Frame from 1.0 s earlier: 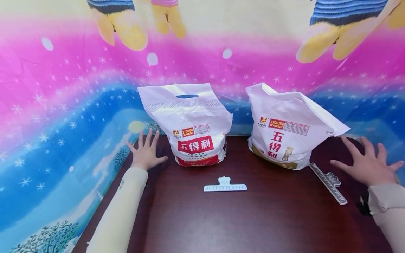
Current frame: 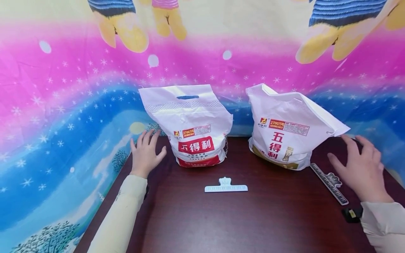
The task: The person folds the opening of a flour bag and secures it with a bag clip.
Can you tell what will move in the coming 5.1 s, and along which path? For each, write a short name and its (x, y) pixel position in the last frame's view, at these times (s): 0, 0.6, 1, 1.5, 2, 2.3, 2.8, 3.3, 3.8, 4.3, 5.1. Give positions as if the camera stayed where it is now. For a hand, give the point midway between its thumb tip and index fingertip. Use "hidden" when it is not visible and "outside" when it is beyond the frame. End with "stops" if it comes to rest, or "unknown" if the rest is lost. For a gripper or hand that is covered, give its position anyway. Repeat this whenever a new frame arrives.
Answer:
left hand: (163, 139) (161, 135) (163, 132) (168, 127) (178, 116) (184, 109) (193, 101) (196, 94) (199, 89) stops
right hand: (341, 144) (336, 148) (330, 147) (317, 147) (296, 144) (285, 142) (270, 141) (259, 140) (248, 136) (241, 131) (230, 130)

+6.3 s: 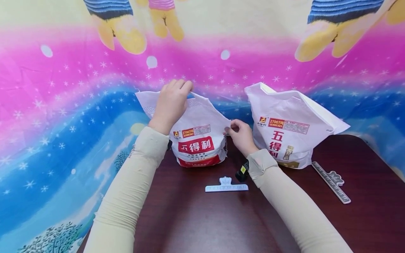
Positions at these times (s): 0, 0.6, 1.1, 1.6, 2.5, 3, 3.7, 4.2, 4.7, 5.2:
left hand: (193, 92) (191, 94) (190, 95) (190, 95) (190, 96) (187, 95) (186, 94) (196, 95) (207, 102) (211, 111)
right hand: (227, 128) (229, 128) (227, 120) (222, 117) (213, 119) (213, 120) (213, 122) stops

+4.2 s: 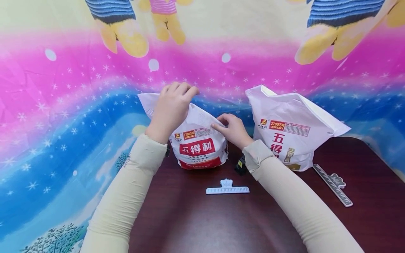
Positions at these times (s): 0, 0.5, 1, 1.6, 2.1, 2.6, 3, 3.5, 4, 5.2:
left hand: (197, 97) (208, 104) (212, 113) (212, 116) (212, 117) (207, 115) (203, 114) (201, 111) (197, 108) (187, 100)
right hand: (215, 124) (216, 124) (216, 124) (215, 123) (217, 125) (220, 127) (222, 129) (225, 130) stops

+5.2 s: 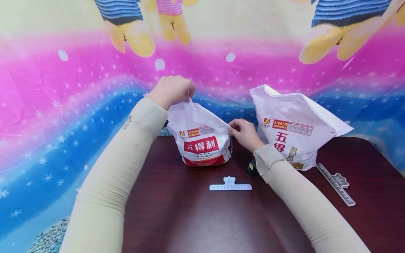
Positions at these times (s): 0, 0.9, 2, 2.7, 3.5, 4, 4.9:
right hand: (230, 129) (230, 130) (233, 132) (230, 143) (226, 169) (226, 177) (226, 181)

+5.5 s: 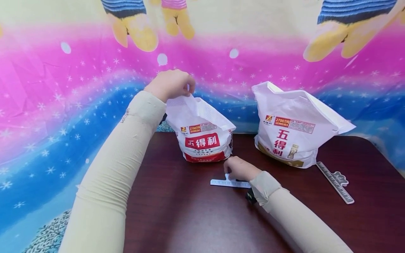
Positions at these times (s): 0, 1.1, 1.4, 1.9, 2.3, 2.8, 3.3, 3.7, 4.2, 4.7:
light blue bag clip: (230, 183) (231, 182) (231, 182) (232, 181) (231, 177) (230, 171) (229, 163) (226, 157) (224, 151) (225, 147)
right hand: (228, 178) (228, 179) (228, 179) (229, 178) (228, 174) (227, 168) (226, 161) (223, 156) (224, 149) (226, 144)

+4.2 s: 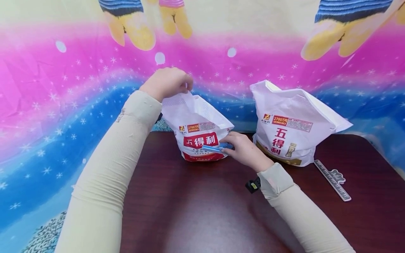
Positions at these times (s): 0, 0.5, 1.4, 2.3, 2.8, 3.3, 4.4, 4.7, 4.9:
light blue bag clip: (222, 150) (223, 146) (223, 132) (227, 121) (228, 116) (228, 113) (225, 111) stops
right hand: (222, 148) (224, 143) (228, 132) (233, 120) (234, 117) (234, 113) (229, 107) stops

